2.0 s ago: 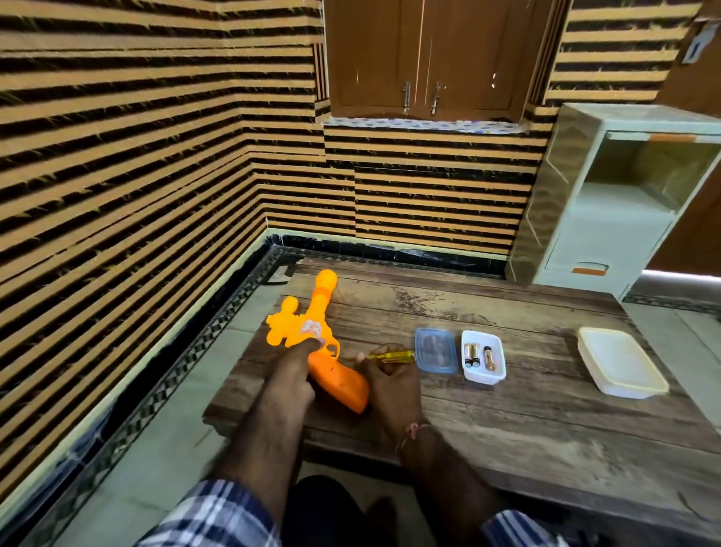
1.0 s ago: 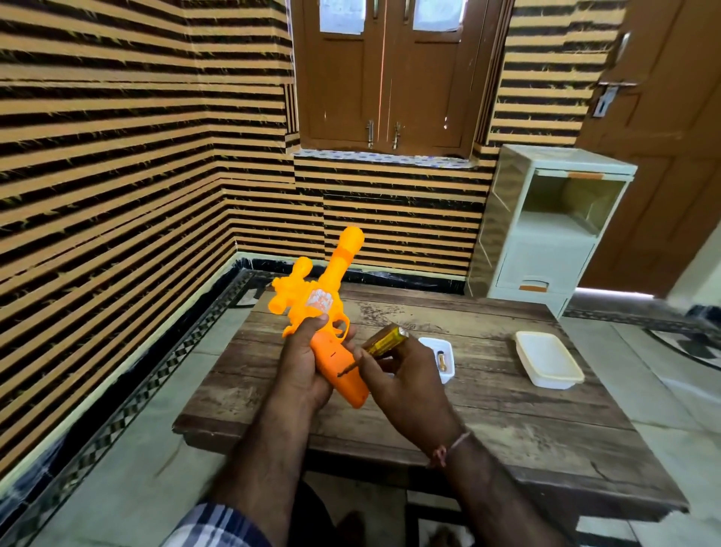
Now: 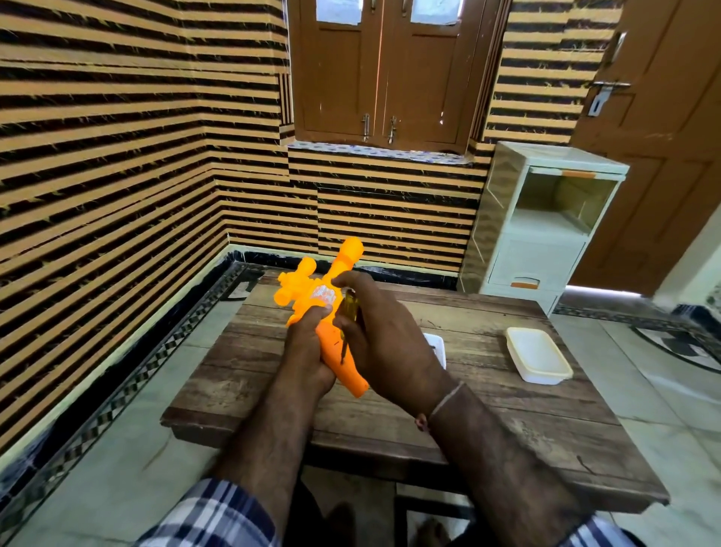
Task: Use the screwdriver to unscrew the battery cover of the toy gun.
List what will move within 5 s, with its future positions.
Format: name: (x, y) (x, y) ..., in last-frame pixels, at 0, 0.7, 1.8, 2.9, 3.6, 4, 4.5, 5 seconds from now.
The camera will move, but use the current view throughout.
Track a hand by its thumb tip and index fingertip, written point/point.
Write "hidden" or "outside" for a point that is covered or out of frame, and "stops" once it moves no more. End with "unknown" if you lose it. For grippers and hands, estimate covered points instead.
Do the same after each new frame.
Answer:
yellow-handled screwdriver: (347, 319) (344, 319) (348, 316) (351, 316) (352, 314) (352, 310) (350, 306) (350, 304)
right hand: (334, 314)/(330, 280) (341, 306)/(336, 281) (341, 296)/(344, 273) (333, 308)/(347, 276) (344, 303)/(350, 267) (336, 306)/(348, 265) (339, 302)/(354, 264) (337, 300)/(349, 252)

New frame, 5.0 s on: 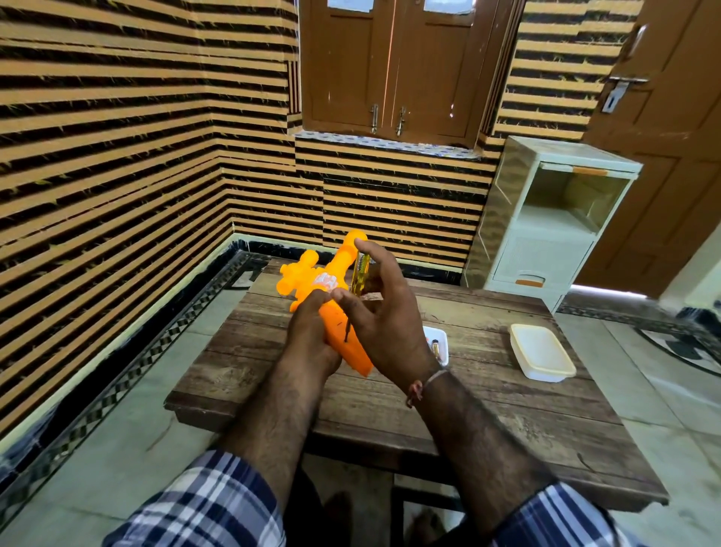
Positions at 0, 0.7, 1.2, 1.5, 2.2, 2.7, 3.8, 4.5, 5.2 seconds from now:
yellow-handled screwdriver: (356, 293) (362, 291) (360, 293) (359, 293) (360, 294) (359, 292) (363, 290) (362, 291) (371, 296)
left hand: (340, 294)/(350, 294) (338, 293)/(348, 293) (335, 295)/(345, 292) (335, 293)/(341, 295) (333, 294)/(340, 297) (332, 292)/(337, 294) (335, 293)/(341, 294) (333, 295)/(340, 295) (333, 295)/(333, 297)
right hand: (343, 290)/(357, 241) (354, 292)/(372, 239) (358, 293)/(370, 237) (345, 293)/(364, 243) (347, 292)/(362, 246) (346, 289)/(361, 243) (354, 291)/(374, 236) (350, 293)/(373, 238) (371, 292)/(396, 248)

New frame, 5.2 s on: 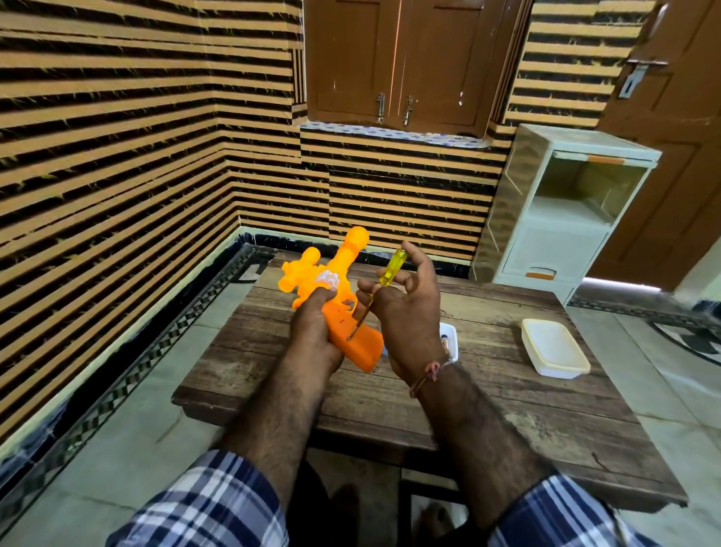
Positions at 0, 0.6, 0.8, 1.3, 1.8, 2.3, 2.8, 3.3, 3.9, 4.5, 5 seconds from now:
orange and yellow toy gun: (330, 289) (315, 294) (318, 298) (355, 307) hidden hidden hidden hidden (315, 296) stops
yellow-handled screwdriver: (379, 291) (492, 352) (484, 368) stops
orange battery cover: (347, 329) (332, 335) (337, 338) hidden hidden hidden hidden hidden (345, 339) (350, 333) (356, 334)
left hand: (339, 290)/(340, 292) (323, 295)/(326, 294) (329, 299)/(330, 298) (372, 312)/(349, 295) unknown
right hand: (379, 288)/(404, 242) (490, 355)/(494, 350) (477, 366)/(483, 371) (363, 332)/(342, 341) unknown

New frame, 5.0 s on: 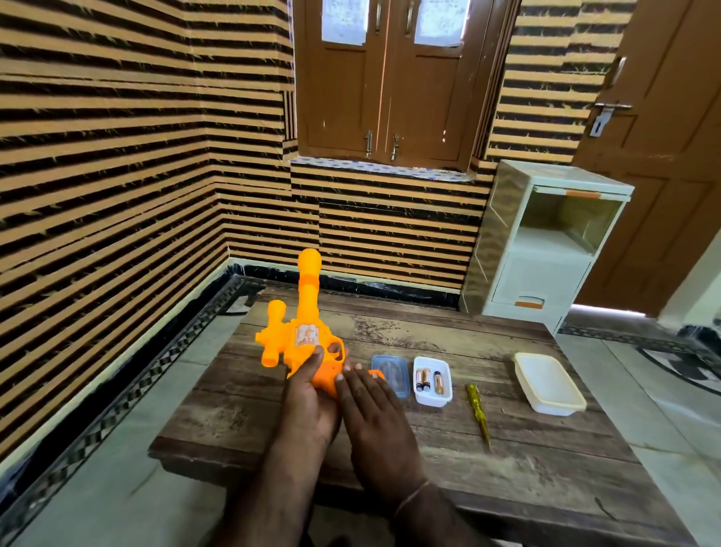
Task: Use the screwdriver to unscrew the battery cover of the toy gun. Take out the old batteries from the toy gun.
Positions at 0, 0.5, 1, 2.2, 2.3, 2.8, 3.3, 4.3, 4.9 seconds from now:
orange and yellow toy gun: (308, 342) (295, 341) (235, 343) (291, 337) (300, 335) (311, 339) (321, 342) (342, 345) (349, 351)
yellow-handled screwdriver: (479, 414) (479, 414) (479, 414) (479, 414) (473, 399) (479, 397) (363, 379) (360, 342) (377, 346)
black and copper AA battery: hidden (337, 382) (285, 382) (313, 392) (320, 390) (321, 402) (328, 411) (346, 417) (350, 414)
black and copper AA battery: hidden (334, 390) (281, 392) (305, 399) (312, 397) (312, 407) (319, 417) (334, 421) (340, 425)
left hand: (327, 350)/(344, 352) (313, 342)/(315, 338) (250, 350)/(251, 336) (294, 344)/(304, 335) (308, 347)/(315, 337) (313, 354)/(328, 350) (298, 344)/(338, 356) (334, 352)/(358, 354) (337, 355)/(362, 362)
right hand: (352, 415)/(339, 380) (355, 398)/(341, 382) (351, 385)/(358, 384) (450, 403)/(450, 409) (466, 404)/(466, 412) (475, 394)/(485, 411) (347, 377)/(349, 375) (350, 332)/(351, 342) (377, 326)/(374, 346)

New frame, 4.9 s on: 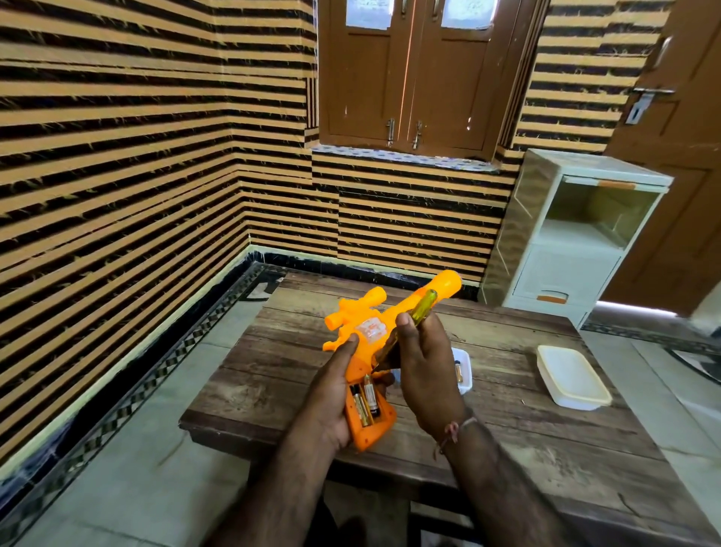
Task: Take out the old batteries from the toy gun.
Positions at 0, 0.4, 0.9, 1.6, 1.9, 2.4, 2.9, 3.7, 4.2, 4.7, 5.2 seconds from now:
orange and yellow toy gun: (372, 335) (361, 332) (357, 328) (359, 325) (356, 324) (354, 326) (367, 330) (378, 334) (372, 328) (376, 335) (368, 329)
yellow-handled screwdriver: (403, 328) (373, 359) (410, 357) (404, 359) (393, 356) (384, 364) (382, 346) (403, 333) (398, 345) (404, 341) (381, 389)
black and copper AA battery: (372, 396) (360, 387) (398, 353) (397, 361) (420, 364) (405, 375) (400, 358) (427, 340) (414, 362) (424, 352) (427, 358)
black and copper AA battery: (362, 406) (357, 401) (352, 396) (352, 395) (350, 394) (348, 395) (354, 401) (364, 406) (360, 400) (364, 404) (360, 383)
left hand: (360, 339)/(384, 346) (349, 333)/(377, 346) (345, 328)/(376, 351) (345, 324)/(372, 341) (339, 323)/(368, 339) (338, 323)/(365, 343) (355, 332)/(380, 341) (369, 336)/(391, 345) (356, 330)/(381, 339) (360, 336)/(387, 344) (356, 328)/(379, 343)
right hand: (403, 310)/(399, 330) (357, 380)/(371, 381) (401, 350)/(382, 342) (417, 322)/(385, 350) (376, 348)/(382, 348) (365, 364)/(370, 357) (368, 343)/(370, 342) (405, 315)/(393, 337) (393, 332)/(381, 347) (407, 324)/(390, 343) (346, 386)/(367, 369)

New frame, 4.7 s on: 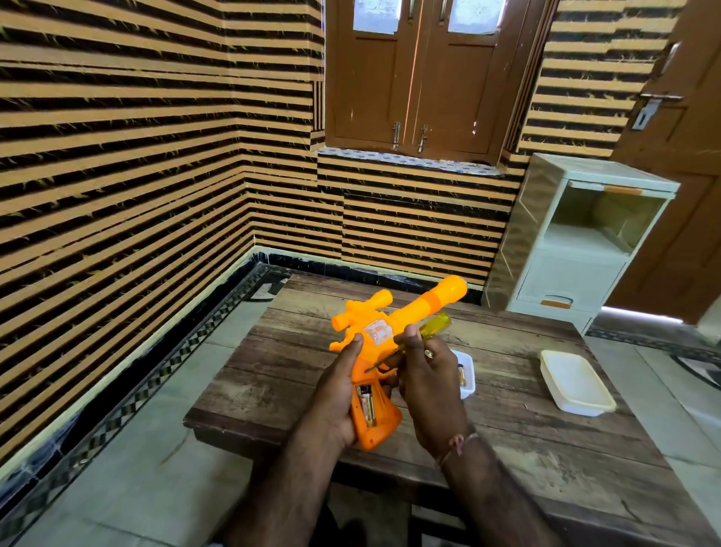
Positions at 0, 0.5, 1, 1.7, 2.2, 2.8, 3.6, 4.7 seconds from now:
orange and yellow toy gun: (380, 337) (372, 330) (361, 316) (364, 320) (372, 323) (383, 335) (381, 341) (367, 332)
yellow-handled screwdriver: (409, 343) (386, 389) (464, 357) (398, 375) (394, 352) (406, 341) (418, 360) (470, 356)
black and copper AA battery: (428, 354) (431, 360) (433, 367) hidden hidden hidden hidden (432, 403)
black and copper AA battery: (367, 405) (364, 384) (439, 364) hidden hidden hidden hidden hidden
black and copper AA battery: hidden hidden (349, 388) (354, 394) (359, 399) (374, 411) (378, 413) (442, 383)
left hand: (364, 337)/(390, 346) (361, 330)/(383, 344) (354, 327)/(372, 334) (351, 322)/(376, 340) (359, 330)/(382, 345) (372, 339)/(396, 345) (368, 342)/(393, 353) (352, 335)/(376, 343)
right hand: (411, 326)/(394, 345) (350, 387)/(371, 370) (437, 352)/(443, 336) (376, 367)/(369, 376) (374, 344)/(373, 375) (400, 322)/(392, 352) (394, 346)/(372, 375) (458, 335)/(439, 364)

